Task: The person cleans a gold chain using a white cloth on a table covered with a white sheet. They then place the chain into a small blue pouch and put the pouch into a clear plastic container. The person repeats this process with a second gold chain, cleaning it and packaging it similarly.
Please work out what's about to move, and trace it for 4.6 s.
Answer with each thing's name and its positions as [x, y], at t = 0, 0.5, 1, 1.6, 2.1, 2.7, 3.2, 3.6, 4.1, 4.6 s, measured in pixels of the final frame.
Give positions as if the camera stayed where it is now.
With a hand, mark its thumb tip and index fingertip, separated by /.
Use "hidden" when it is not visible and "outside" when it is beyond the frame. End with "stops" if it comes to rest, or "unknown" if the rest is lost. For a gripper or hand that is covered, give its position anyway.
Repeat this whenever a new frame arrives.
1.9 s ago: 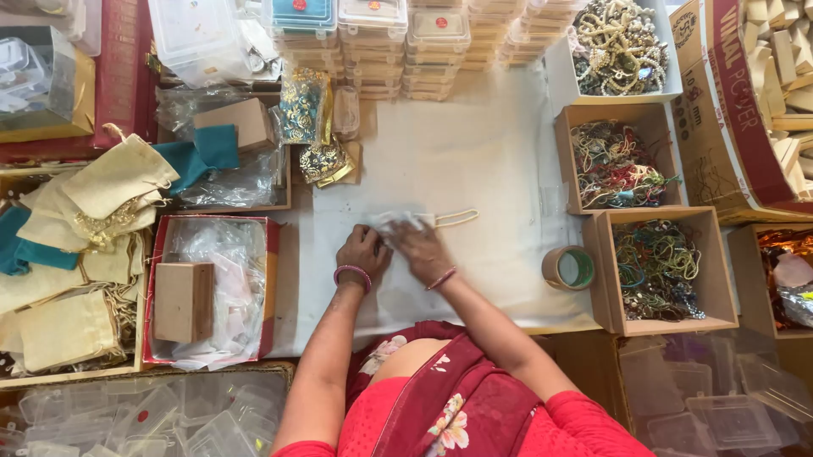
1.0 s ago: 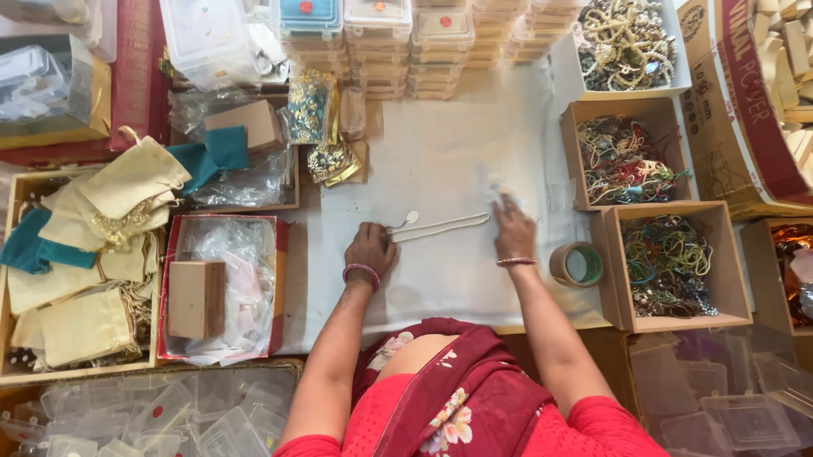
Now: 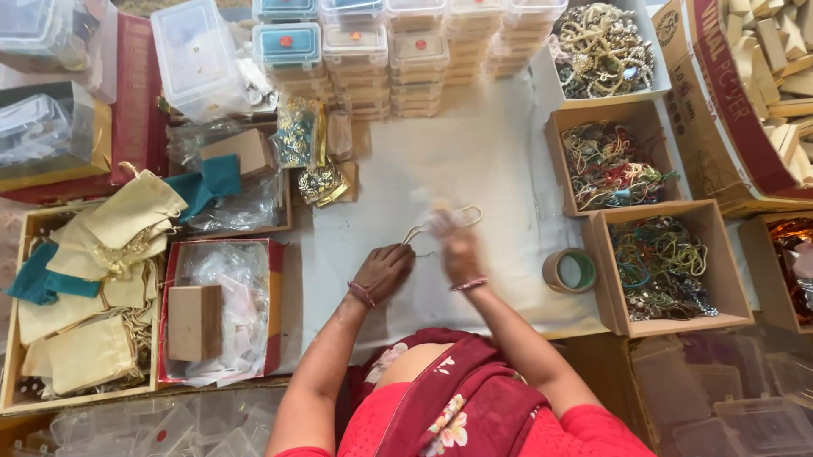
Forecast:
gold chain: [429, 225] [452, 224] [435, 227] [435, 231] [459, 223] [454, 220] [428, 228] [443, 218] [458, 215] [458, 228]
white cloth: [443, 216] [501, 201] [475, 202] [473, 205] [425, 223] [406, 225] [421, 207] [483, 207] [490, 208] [510, 209]
left hand: [406, 271]/[409, 257] [409, 260]/[412, 248] [405, 255]/[403, 245] [402, 255]/[398, 237] [400, 253]/[395, 238] [394, 254]/[387, 237] [392, 256]/[391, 233] [393, 258]/[390, 237] [440, 235]/[448, 217] [417, 251]/[418, 244]
right hand: [445, 241]/[435, 221] [509, 229]/[495, 205] [490, 230]/[472, 209] [491, 235]/[470, 214] [440, 250]/[417, 231] [424, 249]/[402, 231] [446, 230]/[425, 211] [494, 230]/[478, 212] [496, 236]/[487, 211] [507, 233]/[507, 211]

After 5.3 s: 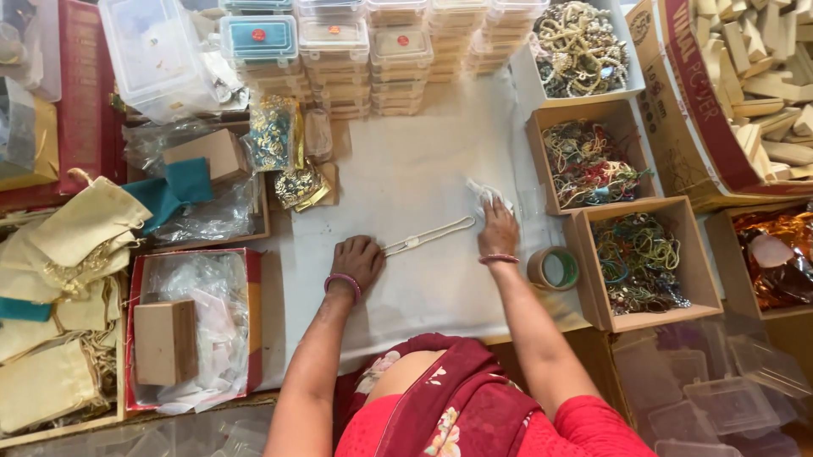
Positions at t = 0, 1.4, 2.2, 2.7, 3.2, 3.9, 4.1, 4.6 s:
gold chain: [428, 236] [413, 241] [399, 246] [409, 246] [404, 236] [409, 245] [409, 235] [421, 243]
white cloth: [490, 198] [422, 214] [418, 230] [500, 216] stops
left hand: [382, 257]/[377, 250] [380, 249]/[371, 243] [374, 245]/[364, 243] [393, 242]/[383, 240] [387, 221]/[403, 226] [411, 250]/[406, 241] [401, 231]/[409, 233] [414, 250]/[415, 254]
right hand: [490, 221]/[481, 197] [436, 241]/[418, 222] [435, 249]/[409, 232] [421, 242]/[420, 215] [413, 242]/[418, 238] [416, 251]/[419, 246] [416, 245]/[425, 241] [422, 240]/[429, 237]

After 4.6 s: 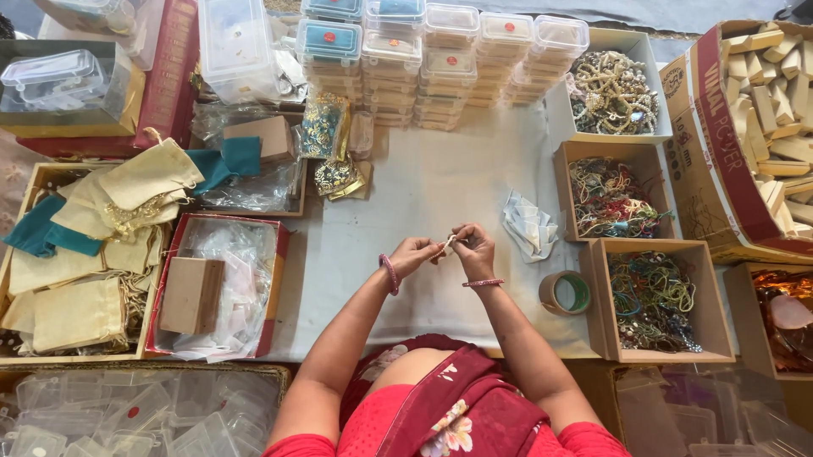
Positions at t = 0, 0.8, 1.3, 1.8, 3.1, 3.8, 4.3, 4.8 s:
gold chain: [448, 242] [427, 248] [417, 244] [430, 250] [478, 247] [444, 259] [444, 259] [443, 238]
small clear plastic bag: hidden hidden hidden [442, 231] [424, 241] [433, 241] [440, 250] [433, 250]
left hand: [441, 248]/[441, 254] [430, 251]/[427, 249] [423, 247]/[413, 247] [432, 255]/[430, 261] [439, 253]/[419, 239] [429, 241]/[423, 237] [449, 279]/[440, 231] [441, 255]/[433, 236]
right hand: [450, 241]/[457, 238] [497, 232]/[501, 222] [518, 215]/[536, 200] [430, 261]/[416, 242] [488, 242]/[483, 233] [441, 244]/[439, 248] [442, 244]/[441, 247] [437, 240]/[435, 229]

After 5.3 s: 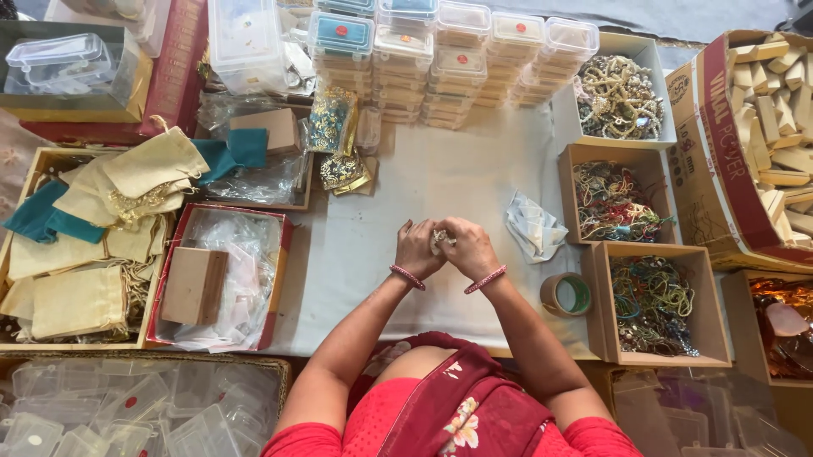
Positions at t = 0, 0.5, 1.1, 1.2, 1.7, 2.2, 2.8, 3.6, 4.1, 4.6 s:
gold chain: [440, 239] [432, 231] [430, 238] [428, 235] [432, 233] [435, 231] [444, 238] [454, 247] [428, 229] [428, 229]
small clear plastic bag: [437, 244] [432, 238] [430, 238] [428, 235] [433, 233] [436, 231] [444, 237] [454, 244] [428, 227] [428, 227]
left hand: [446, 245]/[440, 228] [439, 236]/[434, 221] [439, 235]/[439, 219] [438, 235]/[436, 219] [440, 240]/[437, 215] [445, 240]/[441, 215] [445, 232]/[435, 209] [357, 243]/[342, 220] [173, 232]/[154, 225] [127, 232]/[80, 230]
right hand: [441, 239]/[440, 230] [437, 236]/[435, 231] [438, 237]/[435, 226] [435, 244]/[432, 236] [446, 247]/[449, 236] [447, 240]/[447, 235] [433, 246]/[429, 239] [463, 237]/[461, 233] [439, 231]/[437, 224] [449, 227]/[463, 205]

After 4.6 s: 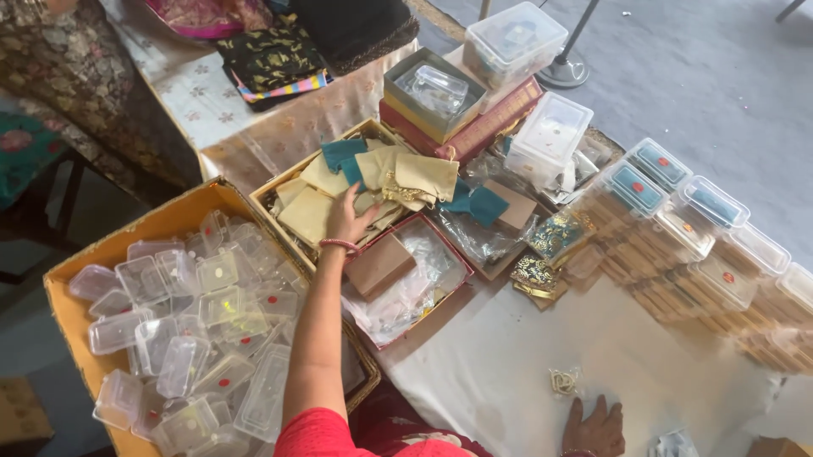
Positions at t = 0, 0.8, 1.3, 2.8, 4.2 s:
gold chain: [563, 381] [563, 381] [560, 418] [576, 407] hidden
white cloth: [675, 446] [675, 446] [675, 446] [675, 446] outside
small clear plastic bag: [564, 380] [564, 380] [561, 417] [579, 406] hidden
small teal pouch: [459, 198] [536, 258] [550, 344] [568, 374] [575, 402]
left hand: [378, 204]/[356, 181] [540, 246]/[541, 239] [541, 354]/[550, 336] [577, 393]/[576, 388] [569, 402]/[554, 371]
right hand: [576, 400]/[605, 395] [589, 400]/[602, 395] [573, 413]/[581, 414] [569, 414]/[593, 413] outside

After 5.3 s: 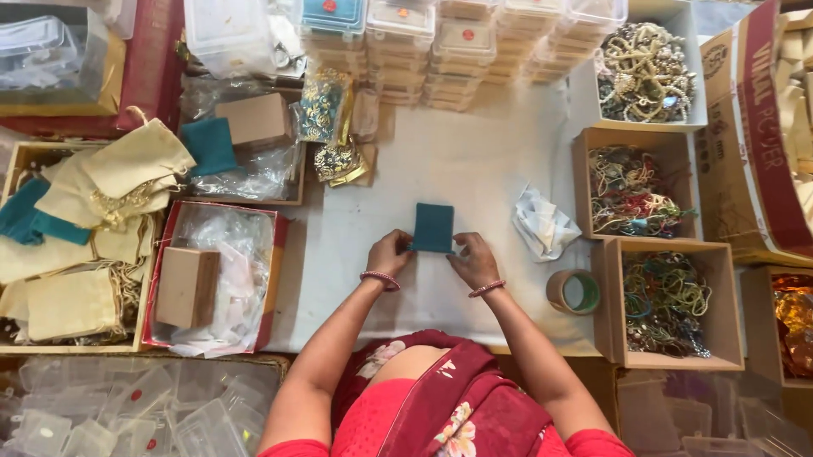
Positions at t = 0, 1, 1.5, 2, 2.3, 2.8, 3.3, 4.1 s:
small teal pouch: [433, 228] [433, 226] [434, 225] [443, 240] [436, 240] stops
left hand: [413, 252]/[408, 239] [423, 260]/[424, 249] [430, 229]/[428, 227] [435, 222]/[435, 218] [421, 225]/[425, 218] [425, 218]/[424, 213] [426, 238]/[424, 230] [424, 256]/[429, 236]
right hand: [455, 258]/[456, 242] [443, 264]/[438, 251] [439, 243]/[441, 232] [450, 228]/[454, 219] [449, 228]/[448, 222] [448, 223]/[451, 222] [443, 242]/[448, 232] [436, 258]/[437, 234]

